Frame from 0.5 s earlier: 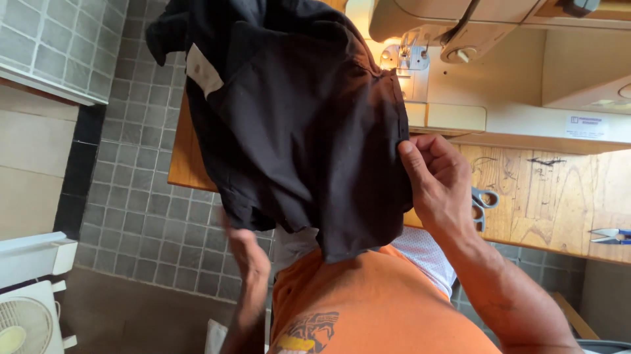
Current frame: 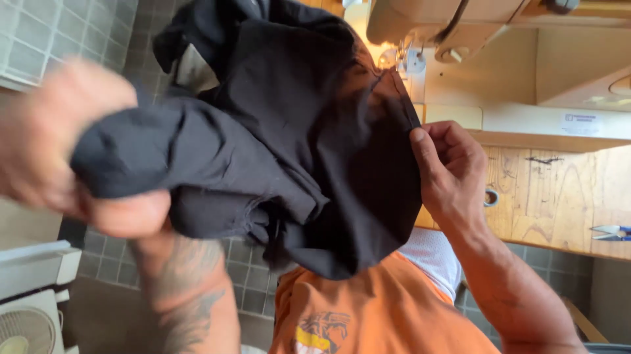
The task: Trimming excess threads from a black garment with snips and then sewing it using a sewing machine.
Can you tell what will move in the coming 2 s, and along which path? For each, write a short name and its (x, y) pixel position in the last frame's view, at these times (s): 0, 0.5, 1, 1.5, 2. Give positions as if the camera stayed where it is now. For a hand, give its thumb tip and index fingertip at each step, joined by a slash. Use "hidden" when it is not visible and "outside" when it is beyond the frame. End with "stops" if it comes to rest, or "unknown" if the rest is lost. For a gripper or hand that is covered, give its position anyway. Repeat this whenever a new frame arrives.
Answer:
black garment: (286, 138) (297, 137) (273, 124) (271, 116) (272, 127)
right hand: (416, 126)/(418, 140) (411, 133)/(411, 144) (412, 155)/(408, 168) (393, 194)/(399, 190) (391, 206)/(397, 216)

